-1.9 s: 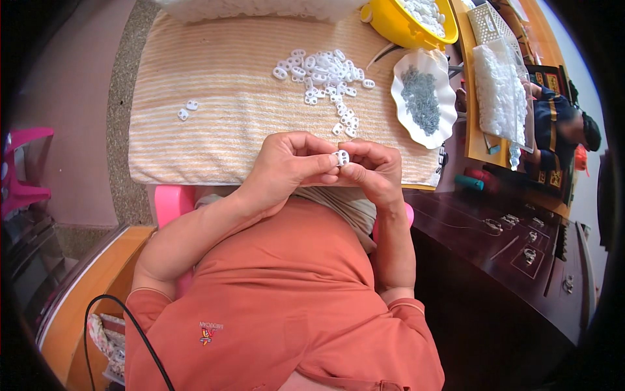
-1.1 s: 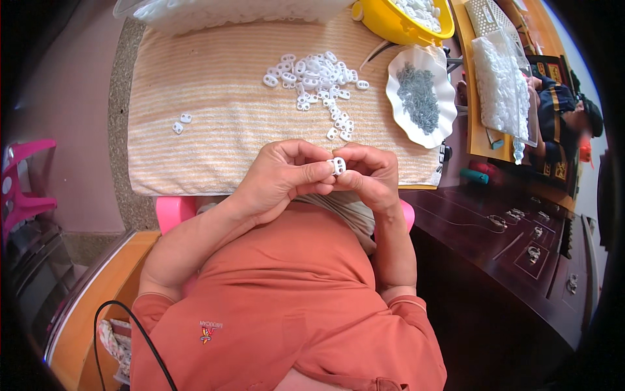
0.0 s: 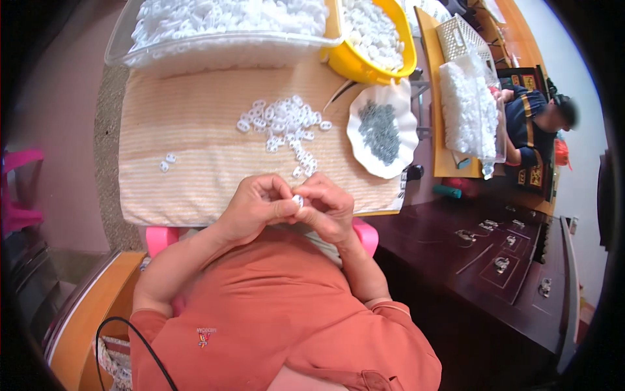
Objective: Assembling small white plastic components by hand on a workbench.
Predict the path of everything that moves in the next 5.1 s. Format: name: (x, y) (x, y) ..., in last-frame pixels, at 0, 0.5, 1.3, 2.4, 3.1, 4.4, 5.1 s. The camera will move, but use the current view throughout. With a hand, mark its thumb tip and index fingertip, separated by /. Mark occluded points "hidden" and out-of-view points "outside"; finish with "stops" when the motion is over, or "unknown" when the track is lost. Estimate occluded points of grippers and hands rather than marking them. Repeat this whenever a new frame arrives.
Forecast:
white plastic two-hole cord lock: (298, 201) (334, 155) hidden hidden hidden hidden hidden
left hand: (295, 203)/(289, 200) (288, 193)/(289, 184) (286, 185)/(286, 183) (272, 169)/(273, 167) (282, 180)/(284, 174) (286, 200)/(291, 191) (286, 199)/(290, 191)
right hand: (295, 211)/(294, 193) (335, 160)/(335, 152) (338, 131)/(338, 121) (322, 166)/(323, 159) (315, 179)/(315, 173) (359, 164)/(373, 147) (356, 160)/(362, 152)

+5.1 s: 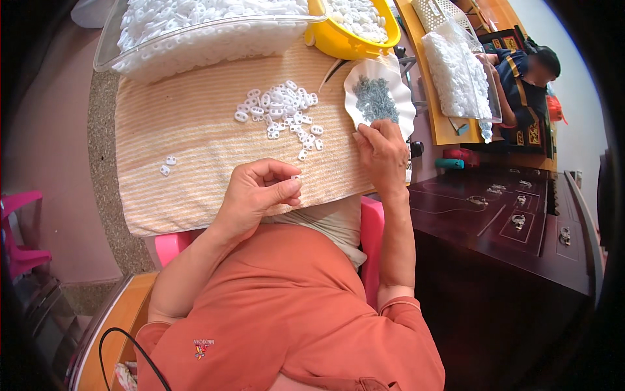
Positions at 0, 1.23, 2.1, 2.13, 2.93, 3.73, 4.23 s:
right hand: (358, 137)/(362, 128) (310, 173)/(307, 166) (311, 176)/(308, 170) (310, 176)/(308, 171) (312, 177)/(310, 175) (315, 181)/(314, 178) (326, 161)/(323, 159)

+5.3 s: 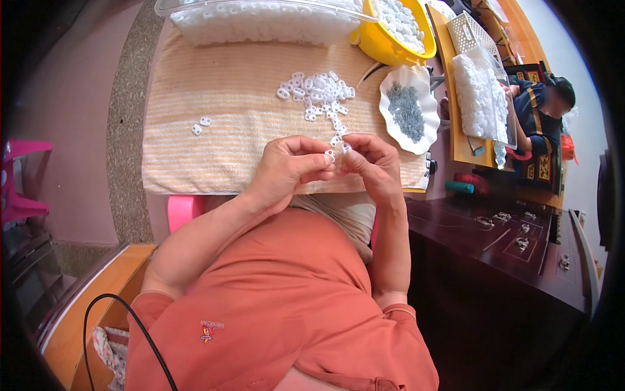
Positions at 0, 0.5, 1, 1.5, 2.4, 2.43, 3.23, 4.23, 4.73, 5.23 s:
white oval plastic shell: (347, 149) (342, 155) (346, 155) (343, 157) (341, 160) (341, 160) (340, 161) (341, 170) (341, 177) (353, 165)
left hand: (326, 155)/(327, 152) (326, 158)/(329, 153) (325, 158)/(327, 152) (326, 160)/(327, 154) (328, 162)/(330, 156) (328, 162)/(330, 156) (330, 162)/(332, 158) (334, 169)/(331, 169) (335, 177)/(331, 177) (338, 170)/(336, 169)
right hand: (348, 154)/(345, 140) (342, 164)/(340, 145) (346, 167)/(345, 146) (344, 168)/(343, 147) (343, 171)/(340, 149) (343, 171)/(340, 149) (342, 172)/(339, 152) (342, 181)/(340, 160) (340, 186)/(336, 167) (348, 169)/(348, 160)

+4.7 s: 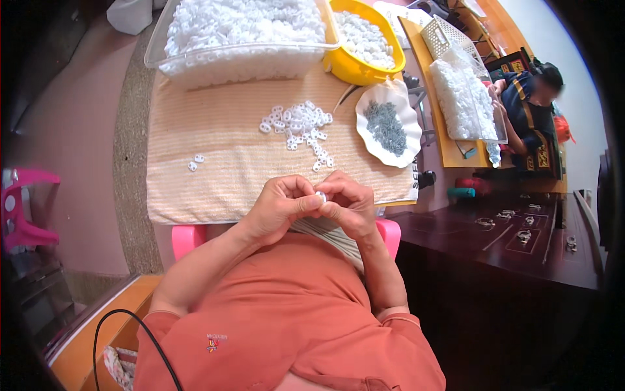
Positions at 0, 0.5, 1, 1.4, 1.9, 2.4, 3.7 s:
white oval plastic shell: (320, 197) (332, 185) hidden hidden hidden hidden hidden
left hand: (317, 198)/(314, 199) (319, 191)/(318, 191) (313, 180)/(312, 182) (312, 181)/(312, 182) (310, 176)/(310, 177) (309, 175)/(308, 177) (309, 181)/(312, 177)
right hand: (322, 206)/(317, 189) (330, 190)/(329, 182) (382, 74)/(384, 65) (341, 127)/(341, 116) (334, 153)/(335, 144) (330, 163)/(331, 158) (380, 153)/(381, 146)

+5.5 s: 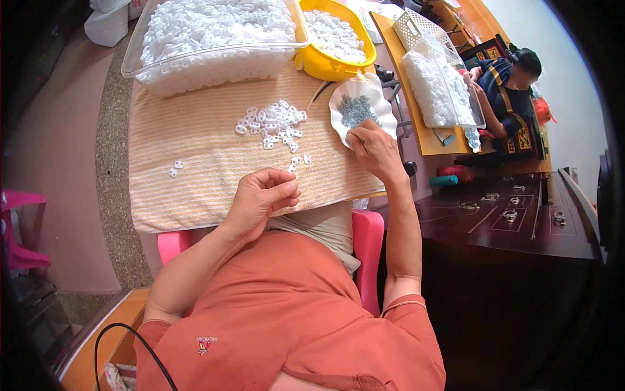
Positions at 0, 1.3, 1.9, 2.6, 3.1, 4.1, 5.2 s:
right hand: (354, 138)/(354, 136) (352, 150)/(354, 145) (357, 151)/(358, 148) (308, 192)/(306, 186) (308, 191)/(303, 186) (309, 187)/(303, 191) (306, 186)/(302, 181)

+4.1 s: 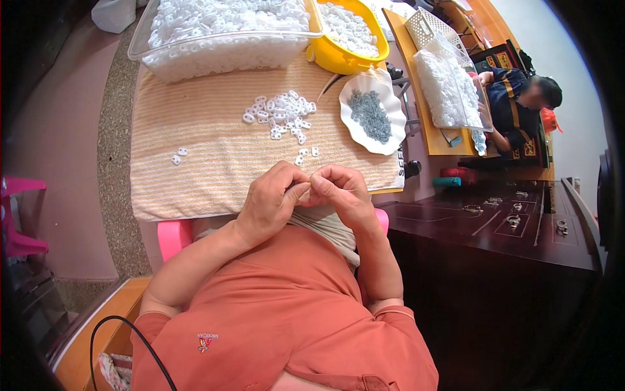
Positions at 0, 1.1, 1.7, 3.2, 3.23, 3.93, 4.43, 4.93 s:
right hand: (316, 180)/(310, 184) (313, 179)/(310, 173) (316, 182)/(315, 174) (316, 180)/(318, 171) (316, 181)/(318, 171) (312, 184)/(319, 175) (318, 182)/(309, 175) (312, 181)/(306, 178)

